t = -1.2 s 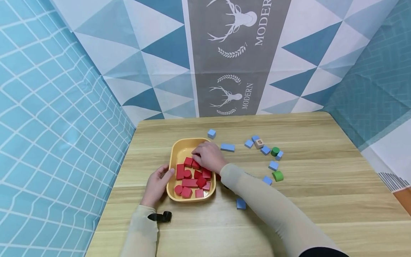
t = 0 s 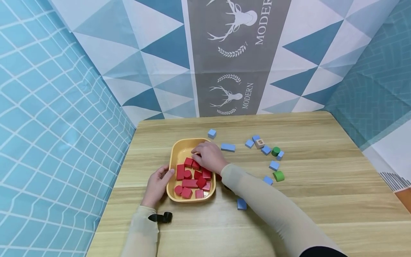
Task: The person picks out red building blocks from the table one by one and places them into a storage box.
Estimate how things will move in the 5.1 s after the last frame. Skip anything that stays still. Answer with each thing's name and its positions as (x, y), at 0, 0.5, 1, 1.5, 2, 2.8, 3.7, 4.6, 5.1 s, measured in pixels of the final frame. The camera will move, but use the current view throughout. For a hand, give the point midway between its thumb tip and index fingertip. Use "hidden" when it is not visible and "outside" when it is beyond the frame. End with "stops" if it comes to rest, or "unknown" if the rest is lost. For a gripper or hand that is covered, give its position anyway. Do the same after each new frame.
red cylinder block: hidden (221, 175) (221, 175) (221, 163) (193, 151) (195, 157) stops
right hand: (188, 156) (205, 153) (216, 168) (214, 167) (188, 156) stops

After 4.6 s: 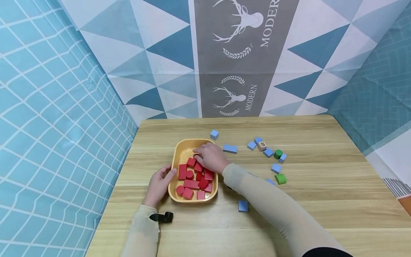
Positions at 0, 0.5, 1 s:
right hand: (190, 155) (190, 154) (222, 140)

